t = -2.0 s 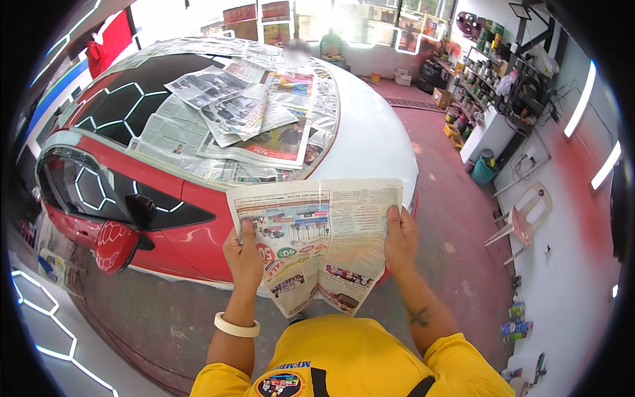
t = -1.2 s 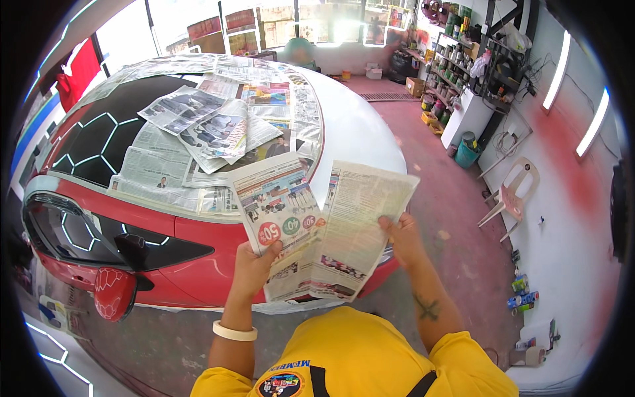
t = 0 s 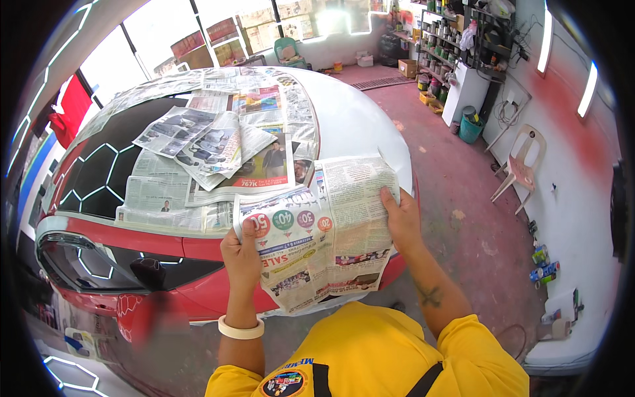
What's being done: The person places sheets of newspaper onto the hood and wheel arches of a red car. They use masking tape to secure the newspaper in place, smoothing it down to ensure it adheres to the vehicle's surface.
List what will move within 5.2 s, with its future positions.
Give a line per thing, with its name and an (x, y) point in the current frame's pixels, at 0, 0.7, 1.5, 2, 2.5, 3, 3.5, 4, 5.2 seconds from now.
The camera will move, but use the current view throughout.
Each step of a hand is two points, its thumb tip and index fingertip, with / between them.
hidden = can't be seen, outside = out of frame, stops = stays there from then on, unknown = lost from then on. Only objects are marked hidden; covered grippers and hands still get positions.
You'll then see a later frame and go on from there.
newspaper strip with rainbow advert: (357, 220) (398, 203) (466, 273) (490, 272) (448, 247) (457, 204) (434, 143) (421, 121) (375, 165)
newspaper strip with sale advert: (283, 243) (261, 229) (178, 146) (204, 142) stops
masking tape roll: hidden hidden hidden hidden (446, 229) (453, 189) (443, 180) (422, 164) (368, 138)
left hand: (249, 221)/(261, 223) (184, 217)/(197, 210) (145, 139)/(137, 135) (177, 178)/(170, 166) (417, 246)/(411, 186) (411, 195)/(401, 192) (446, 197)/(434, 169) (411, 174)/(398, 150) (371, 184)/(352, 173)
right hand: (382, 189)/(373, 188) (451, 174)/(441, 169) (528, 254)/(529, 250) (510, 255)/(514, 247) (450, 257)/(435, 241) (454, 213)/(447, 211) (438, 159)/(435, 157) (419, 146)/(405, 145) (369, 155)/(363, 151)

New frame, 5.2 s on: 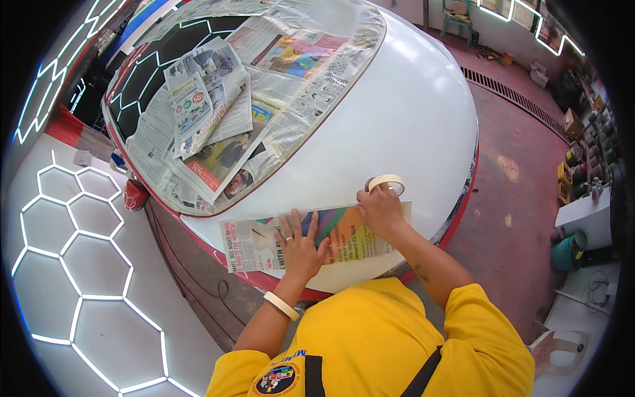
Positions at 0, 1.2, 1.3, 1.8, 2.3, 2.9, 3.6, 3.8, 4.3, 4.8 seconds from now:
masking tape roll: (386, 186) (362, 241) (359, 241) (345, 251) (345, 253) (335, 252) (359, 209) stops
left hand: (326, 240)/(314, 214) (327, 248)/(320, 235) (339, 253)/(334, 237) (347, 264)/(343, 245) (343, 259)/(338, 249) (333, 261)/(327, 253) (232, 216)/(232, 217) (233, 215)/(232, 216) (233, 216)/(232, 218) (252, 226)/(230, 214)
right hand: (361, 208)/(361, 198) (365, 259)/(374, 204) (360, 264)/(368, 208) (346, 270)/(343, 221) (350, 273)/(345, 223) (342, 271)/(325, 225) (361, 209)/(365, 210) (362, 209)/(365, 209) (361, 209)/(363, 210) (362, 214)/(363, 211)

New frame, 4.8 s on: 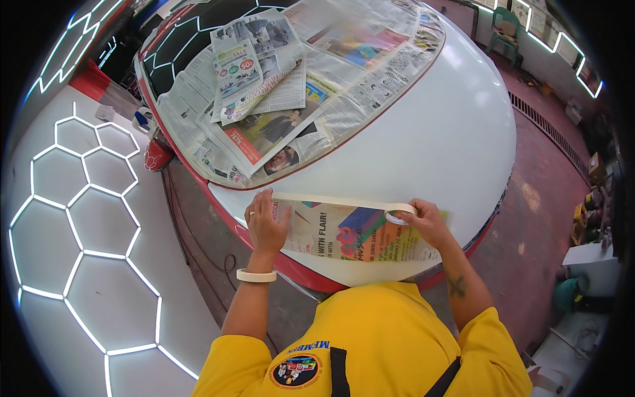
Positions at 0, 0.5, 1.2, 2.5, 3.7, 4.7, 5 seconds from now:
newspaper strip with rainbow advert: (353, 230) (353, 230) (353, 230) (353, 230) (348, 227) (341, 261) (336, 341)
masking tape roll: (400, 213) hidden hidden hidden hidden hidden (428, 369)
left hand: (285, 207)/(262, 191) (301, 211)/(272, 190) unknown
right hand: (401, 215)/(401, 212) (422, 213)/(405, 204) (420, 208)/(409, 200) (470, 216)/(457, 210) (452, 348)/(451, 349) (419, 380)/(418, 377) (417, 372)/(416, 368)

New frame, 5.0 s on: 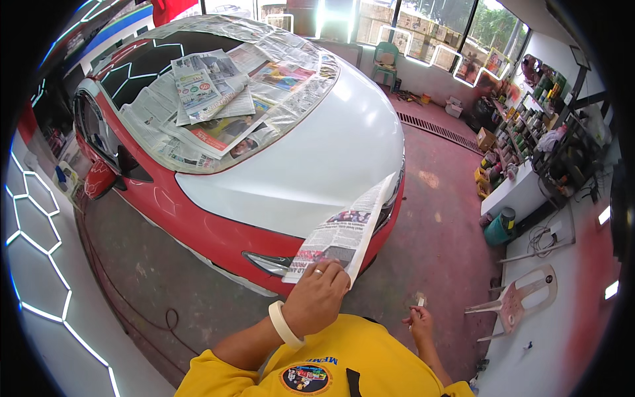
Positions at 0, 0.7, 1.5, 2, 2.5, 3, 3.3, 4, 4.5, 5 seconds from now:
newspaper strip with rainbow advert: (342, 236) (312, 396) (185, 381) (175, 354) (181, 319) (171, 292) (179, 295) (221, 294) (216, 306) (217, 303)
masking tape roll: (420, 302) (369, 368) (249, 375) (227, 347) (231, 333) (200, 327) (214, 324) (281, 330) (306, 314) (302, 318)
left hand: (341, 290)/(342, 285) outside (162, 382)/(156, 379) (148, 332)/(144, 326) (153, 308)/(149, 304) (145, 282)/(145, 278) (155, 284)/(155, 281) (205, 297)/(203, 296) (204, 312)/(202, 310) (208, 313)/(205, 310)
right hand: (413, 310)/(409, 309) outside/(336, 377) (226, 387)/(228, 385) (208, 357)/(212, 356) (207, 333)/(212, 333) (181, 321)/(185, 319) (195, 316)/(199, 316) (275, 317)/(286, 320) (299, 290)/(315, 306) (295, 295)/(311, 307)

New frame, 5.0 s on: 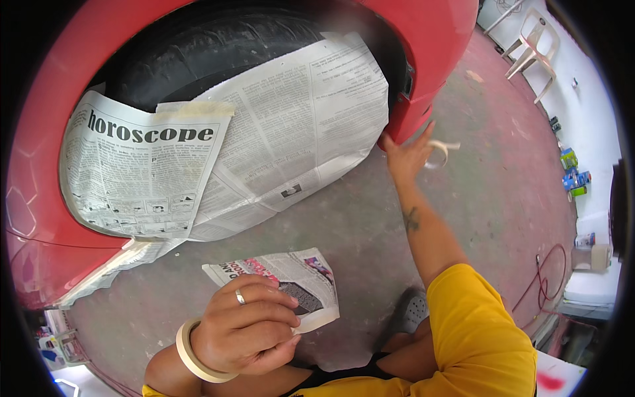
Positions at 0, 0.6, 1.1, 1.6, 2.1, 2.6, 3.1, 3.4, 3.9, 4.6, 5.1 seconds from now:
newspaper strip with rainbow advert: (288, 281) (267, 284) (257, 285) (239, 285) (237, 274) (530, 166) (465, 159) (469, 135) (459, 108) (463, 109) (463, 116)
masking tape roll: (435, 154) (476, 104) (492, 86) (517, 86) (421, 204) (461, 176) (547, 81) (544, 31) hidden hidden outside
left hand: (298, 336)/(282, 340) (295, 344)/(280, 346) (293, 352)/(279, 354) (290, 339)/(276, 343) (381, 223)/(377, 224) (532, 210)/(566, 211) (365, 173)/(353, 177) (378, 153)/(370, 156) (371, 143)/(365, 142) (368, 147)/(368, 148) (379, 155)/(376, 151)
right hand: (383, 134)/(433, 117) (406, 87)/(465, 59) (407, 70)/(469, 46) (448, 58)/(480, 53) (385, 282)/(386, 214) (422, 213)/(422, 182) (535, 120)/(534, 113) (535, 85)/(540, 78) outside (468, 6)/outside (473, 25)/(484, 14)

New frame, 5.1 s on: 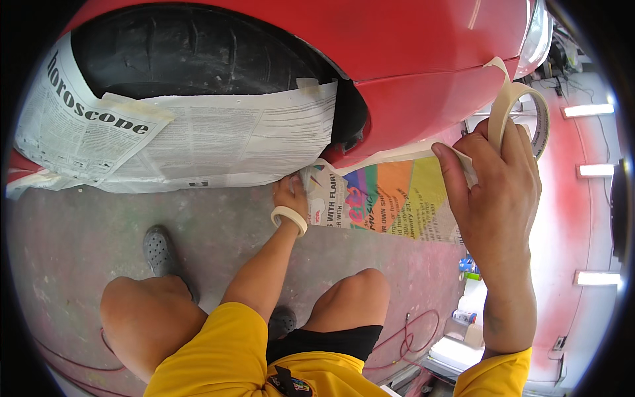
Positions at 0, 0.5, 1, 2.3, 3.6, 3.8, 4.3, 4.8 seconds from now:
newspaper strip with rainbow advert: (389, 196) (388, 183) (387, 180) (391, 182) (382, 176) (376, 179) (373, 179) (380, 178)
masking tape roll: (520, 121) (525, 103) (516, 129) (498, 136) (494, 129) (485, 168) (495, 178) (505, 147)
left hand: (298, 180)/(296, 174) (310, 176)/(306, 164) (312, 172)/(303, 160) (331, 170)/(320, 156) (349, 169)/(332, 148) (350, 169)/(335, 149) (357, 177)/(340, 149) (364, 176)/(345, 144)
right hand: (453, 151)/(471, 151) (457, 124)/(475, 123) (458, 164)/(467, 154) (446, 156)/(467, 169) (442, 152)/(453, 150) (435, 201)/(441, 184) (443, 206)/(448, 186) (460, 164)/(467, 173)

